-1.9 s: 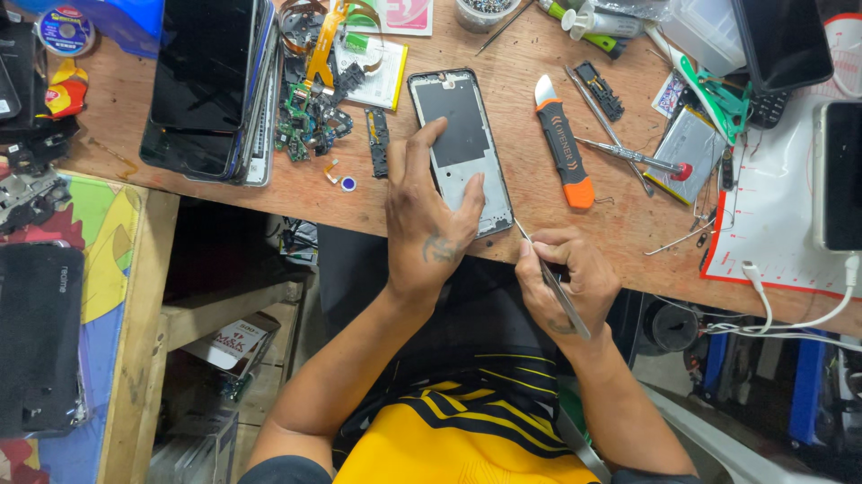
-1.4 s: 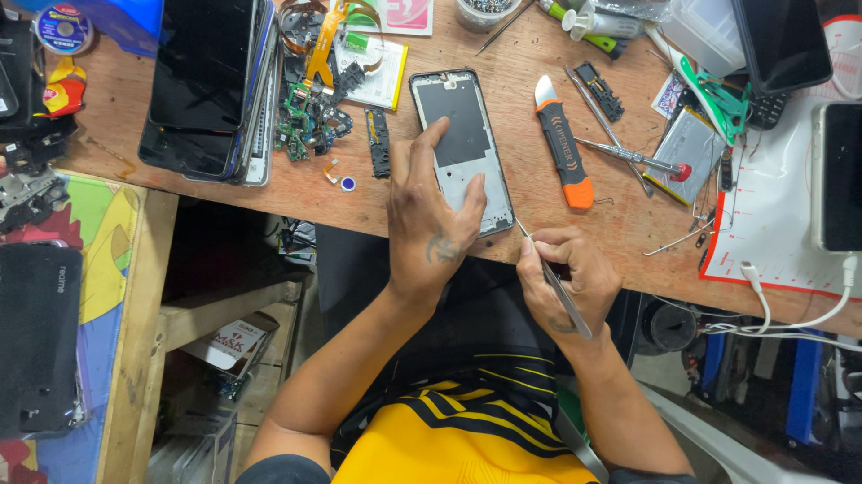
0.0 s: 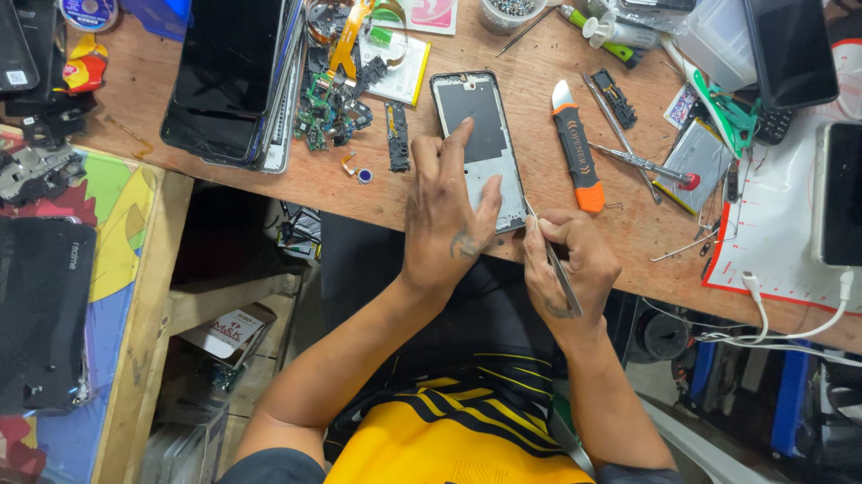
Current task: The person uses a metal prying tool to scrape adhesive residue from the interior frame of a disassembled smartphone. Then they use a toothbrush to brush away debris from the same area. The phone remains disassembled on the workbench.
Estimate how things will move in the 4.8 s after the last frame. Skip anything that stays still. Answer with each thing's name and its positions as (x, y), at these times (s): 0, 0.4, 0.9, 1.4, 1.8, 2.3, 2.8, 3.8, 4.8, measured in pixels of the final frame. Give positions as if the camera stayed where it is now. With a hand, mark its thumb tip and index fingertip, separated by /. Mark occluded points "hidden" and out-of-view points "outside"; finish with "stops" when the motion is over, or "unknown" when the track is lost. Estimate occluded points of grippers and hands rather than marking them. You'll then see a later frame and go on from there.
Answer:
silver and black smartphone frame: (477, 153) (478, 154) (479, 156) (480, 156) (479, 157) (486, 161) (488, 163) (489, 168) (492, 178)
thin metal prying tool: (554, 259) (552, 276) (554, 275) (554, 276) (555, 226) (554, 235) (551, 272) (555, 187) (544, 224)
left hand: (495, 182)/(462, 121) (495, 184)/(464, 121) (494, 185)/(463, 123) (494, 186)/(463, 122) (493, 185)/(455, 121) (503, 143)/(515, 88) (480, 159)/(500, 96) (493, 163)/(496, 82) (500, 173)/(488, 102)
right hand: (533, 221)/(545, 234) (533, 240)/(548, 249) (536, 239)/(547, 248) (533, 237)/(544, 244) (529, 194)/(536, 196) (540, 211)/(544, 201) (538, 242)/(544, 240) (538, 164)/(543, 152) (537, 220)/(539, 190)

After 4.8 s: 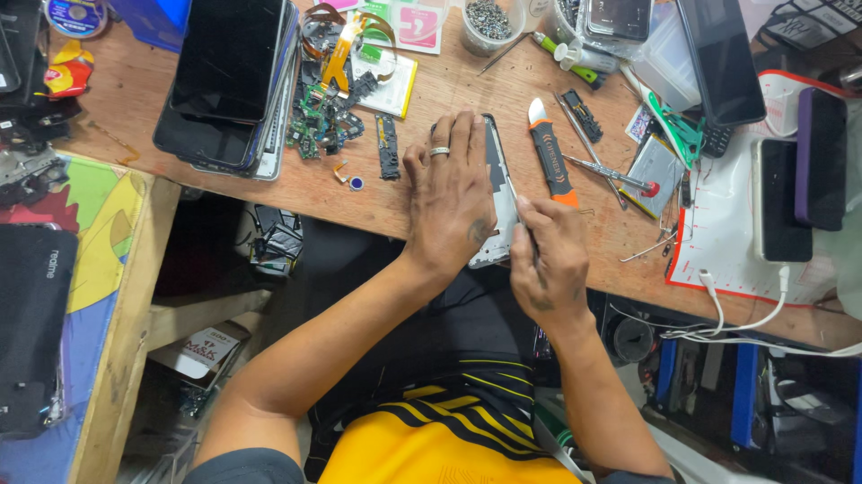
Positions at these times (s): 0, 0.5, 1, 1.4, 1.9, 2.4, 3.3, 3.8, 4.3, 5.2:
silver and black smartphone frame: (477, 190) (478, 190) (477, 191) (477, 190) (477, 191) (476, 195) (483, 200) (484, 204) (487, 204) (482, 226)
thin metal prying tool: (527, 231) (530, 232) (517, 205) (525, 226) (526, 220) (521, 186) (550, 160) (570, 205) (533, 209) (529, 216)
left hand: (483, 185)/(473, 119) (480, 185)/(475, 118) (493, 182)/(477, 119) (483, 187)/(476, 118) (485, 189)/(474, 120) (488, 184)/(474, 121) (490, 181)/(485, 118) (519, 185)/(509, 185) (487, 219)/(458, 161) (482, 184)/(458, 137)
right hand: (520, 228)/(522, 200) (521, 225)/(523, 213) (511, 199)/(513, 183) (517, 224)/(520, 207) (518, 214)/(520, 198) (515, 183)/(518, 164) (540, 152)/(530, 138) (608, 211)/(584, 195) (504, 204)/(520, 181) (513, 207)/(513, 178)

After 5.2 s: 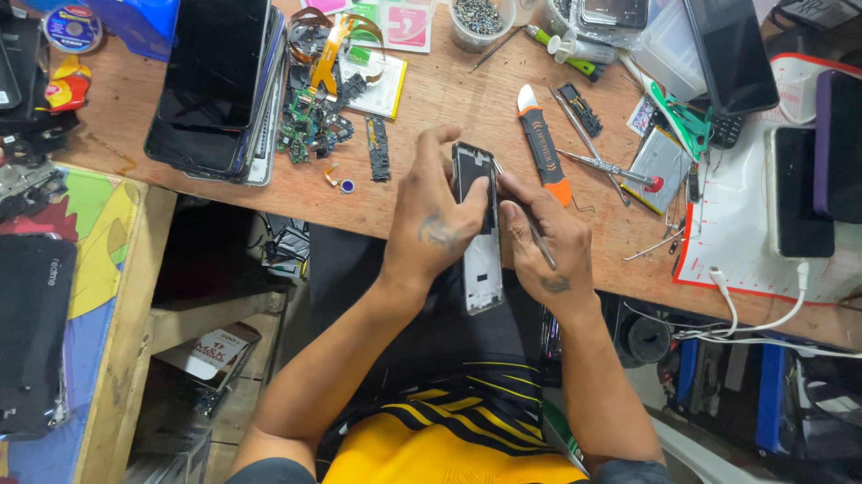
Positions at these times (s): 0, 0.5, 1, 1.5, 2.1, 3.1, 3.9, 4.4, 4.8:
silver and black smartphone frame: (477, 227) (482, 234) (485, 235) (484, 235) (465, 227) (464, 234) (451, 252) (458, 246) (460, 245)
thin metal prying tool: (525, 216) (528, 237) (521, 215) (517, 218) (529, 207) (519, 211) (538, 193) (549, 214) (540, 213)
left hand: (477, 185)/(453, 138) (473, 182)/(464, 148) (476, 182)/(467, 150) (474, 182)/(463, 150) (439, 149)/(441, 142) (437, 157)/(443, 151) (447, 169)/(461, 169) (445, 161)/(456, 163) (443, 160)/(455, 160)
right hand: (509, 207)/(509, 177) (515, 218)/(516, 208) (510, 198)/(511, 186) (502, 207)/(508, 195) (512, 198)/(512, 178) (506, 187)/(495, 166) (525, 186)/(503, 173) (530, 200)/(516, 182) (522, 199)/(510, 177)

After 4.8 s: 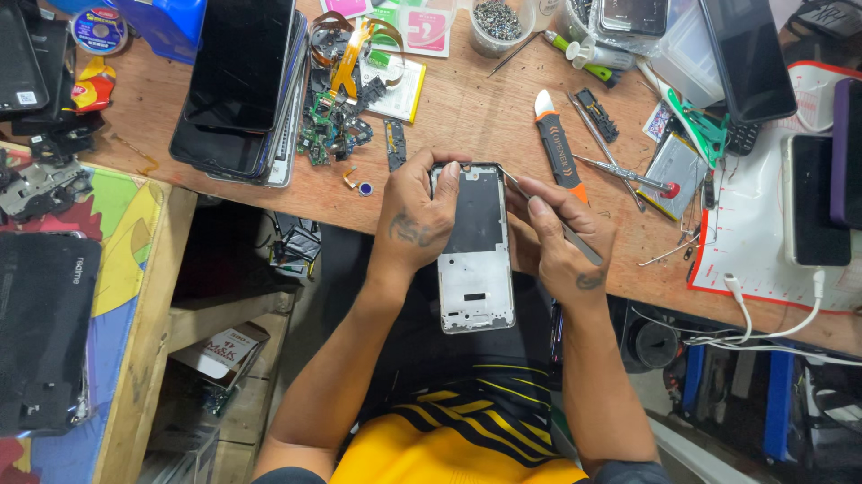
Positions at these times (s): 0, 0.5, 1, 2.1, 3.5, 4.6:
silver and black smartphone frame: (473, 247) (471, 249) (460, 255) (444, 211) (432, 188) (415, 165)
thin metal prying tool: (552, 216) (554, 217) (552, 209) (570, 218) (525, 226) (540, 217)
left hand: (456, 163)/(467, 164) (457, 166)/(466, 168) (460, 171)/(474, 175) (516, 223)/(459, 139) (462, 197)/(457, 161) (443, 179)/(449, 181)
right hand: (534, 203)/(522, 181) (537, 200)/(523, 182) (539, 199)/(522, 186) (526, 192)/(531, 186) (515, 205)/(513, 196) (525, 212)/(517, 191)

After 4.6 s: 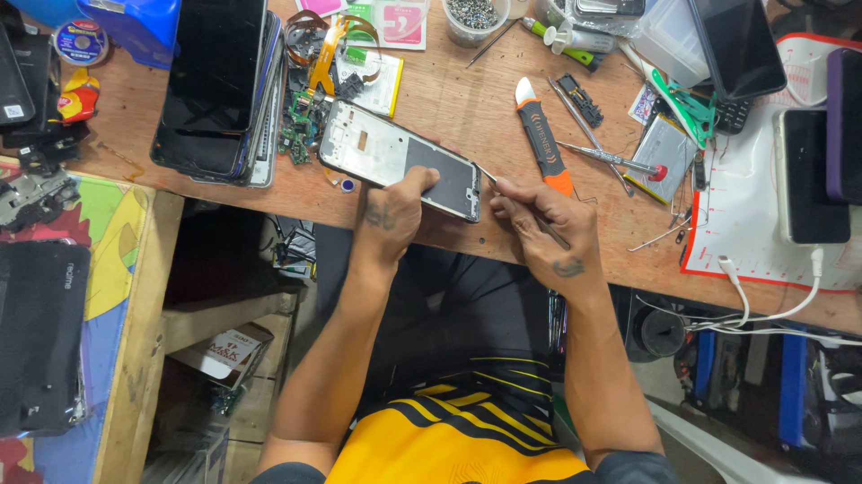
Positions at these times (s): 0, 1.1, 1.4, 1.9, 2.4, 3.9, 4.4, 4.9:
silver and black smartphone frame: (400, 161) (439, 117) (435, 121) (438, 120) (442, 131) (443, 148) (451, 172) (445, 188)
thin metal prying tool: (525, 208) (509, 218) (515, 235) (516, 227) (513, 204) (505, 173) (523, 223) (510, 242)
left hand: (428, 174)/(435, 176) (451, 155)/(433, 131) (449, 160)/(391, 93) (449, 163)/(396, 100) (454, 169)/(399, 104) (454, 157)/(405, 94) (458, 186)/(411, 114) (471, 179)/(444, 122)
right hand: (509, 204)/(501, 183) (500, 203)/(498, 189) (504, 217)/(502, 205) (505, 209)/(502, 195) (500, 186)/(500, 172) (490, 155)/(488, 140) (511, 205)/(506, 191) (499, 222)/(496, 207)

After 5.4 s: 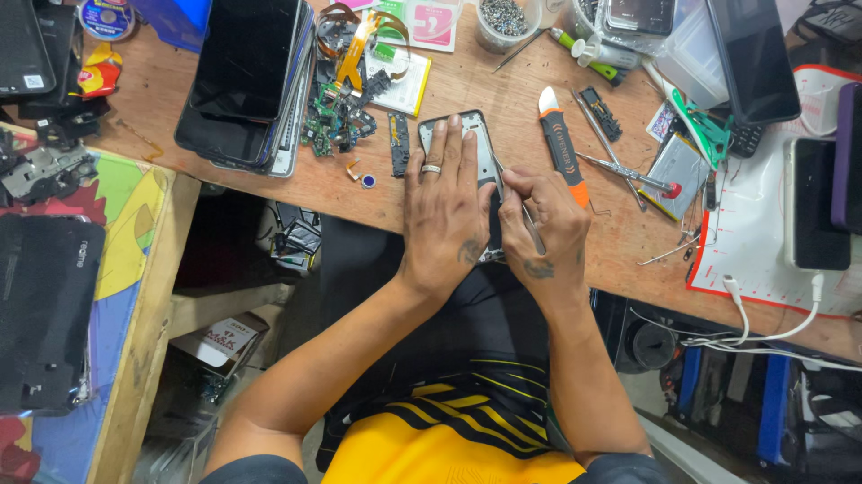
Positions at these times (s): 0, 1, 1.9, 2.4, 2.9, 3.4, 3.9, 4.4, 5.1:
silver and black smartphone frame: (461, 187) (460, 189) (463, 190) (477, 206) (482, 205) (484, 205) (491, 205) stops
thin metal prying tool: (520, 206) (520, 218) (512, 172) (529, 199) (556, 171) (568, 177) (545, 193) (561, 189) (559, 187)
left hand: (492, 188)/(466, 130) (490, 187)/(464, 133) (488, 186)/(465, 129) (498, 207)/(486, 152) (499, 208)/(490, 151) (508, 138)/(508, 125) (504, 120)/(499, 121) (504, 108)/(497, 106) (490, 127)/(499, 115)
right hand: (511, 191)/(509, 177) (512, 202)/(511, 187) (502, 154)/(501, 140) (519, 176)/(520, 164) (541, 154)/(530, 146) (557, 159)/(549, 146) (531, 170)/(531, 155) (550, 167)/(542, 158) (546, 167)/(541, 158)

